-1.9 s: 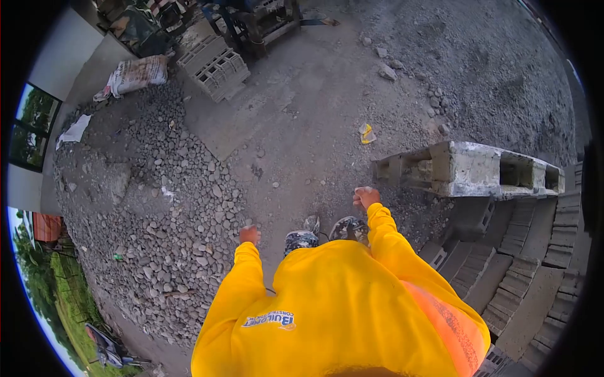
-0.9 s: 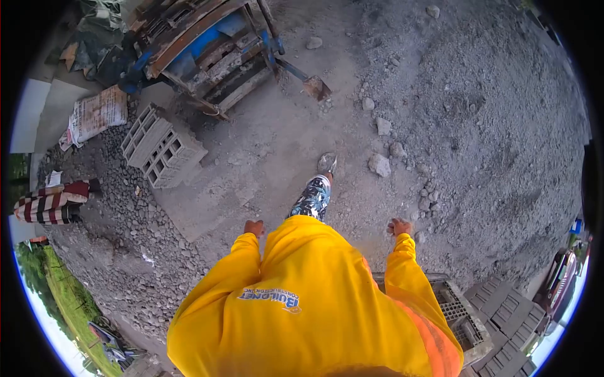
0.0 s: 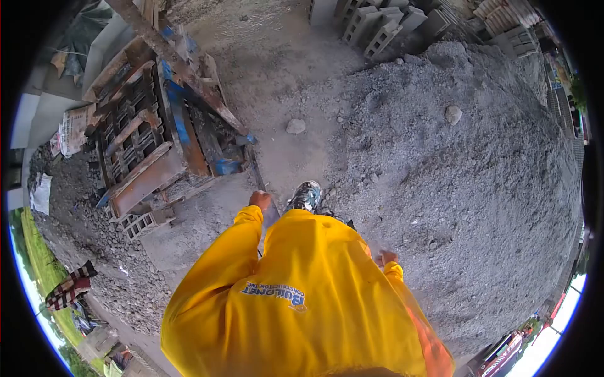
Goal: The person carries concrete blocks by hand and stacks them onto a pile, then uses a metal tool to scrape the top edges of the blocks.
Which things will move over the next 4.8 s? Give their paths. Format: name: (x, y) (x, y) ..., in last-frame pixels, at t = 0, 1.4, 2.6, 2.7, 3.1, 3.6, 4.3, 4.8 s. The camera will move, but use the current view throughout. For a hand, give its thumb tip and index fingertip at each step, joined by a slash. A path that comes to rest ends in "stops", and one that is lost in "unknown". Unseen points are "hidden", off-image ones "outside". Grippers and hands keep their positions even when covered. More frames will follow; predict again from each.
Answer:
gray three-hole concrete block: (323, 10) (323, 10) (309, 43) (307, 56) (329, 97) (394, 106) (394, 148) (355, 234)
gray three-hole concrete block: (361, 25) (361, 25) (360, 24) (360, 26) (343, 20) (303, 14) (268, 136) (219, 252)
left hand: (269, 196)/(269, 199) outside/(313, 3) (303, 9)/(295, 14) (303, 20)/(293, 25) (336, 53)/(321, 61) (405, 76)/(405, 90) (414, 142)/(420, 147) (361, 249)/(369, 249)
right hand: (379, 249)/(377, 250) (355, 11)/(356, 13) (360, 24)/(356, 25) (363, 24)/(359, 26) (358, 7)/(344, 11) outside/(317, 5) (283, 121)/(266, 141) (224, 265)/(213, 270)

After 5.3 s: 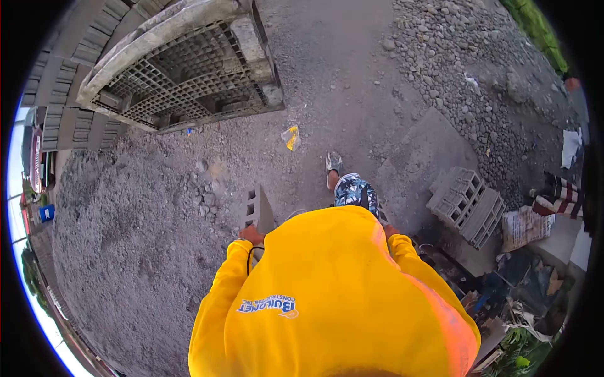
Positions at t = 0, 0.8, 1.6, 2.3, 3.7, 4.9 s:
gray three-hole concrete block: (258, 213) (308, 20) outside outside outside outside
gray three-hole concrete block: (383, 217) (404, 50) outside outside outside outside
left hand: (264, 233)/(253, 218) (318, 38)/(309, 37) outside outside outside outside
right hand: (376, 230)/(382, 224) (403, 52)/(408, 55) outside outside outside outside

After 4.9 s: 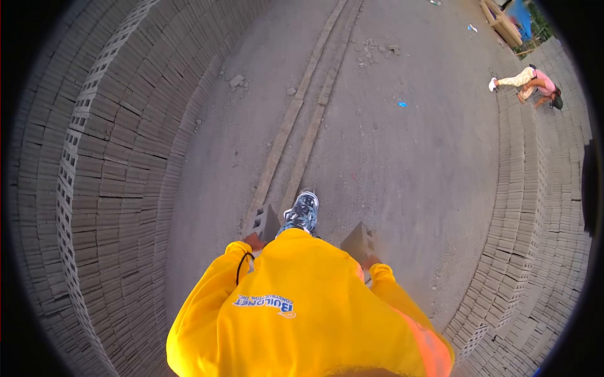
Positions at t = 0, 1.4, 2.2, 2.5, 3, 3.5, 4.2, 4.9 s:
gray three-hole concrete block: (264, 226) (308, 1) outside outside outside outside outside outside
gray three-hole concrete block: (360, 245) (373, 11) outside outside outside outside stops
left hand: (266, 244)/(255, 235) (313, 0)/(304, 5) outside outside outside outside outside outside
right hand: (359, 264)/(366, 251) (373, 5)/(377, 7) outside outside outside outside outside outside

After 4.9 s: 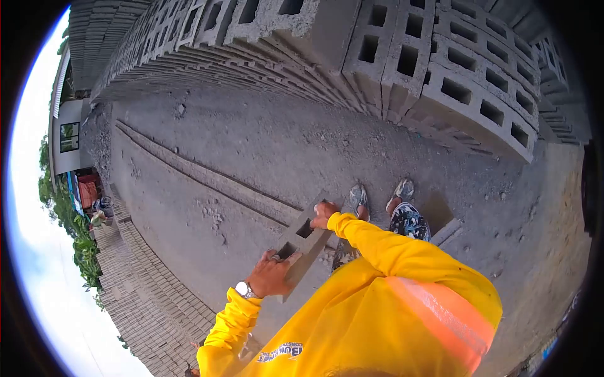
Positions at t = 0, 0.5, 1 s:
gray three-hole concrete block: (302, 243) (304, 153) outside
left hand: (290, 280)/(298, 253) (287, 281)/(291, 242) (379, 23)/outside
right hand: (313, 222)/(318, 211) (325, 115)/(341, 101) outside

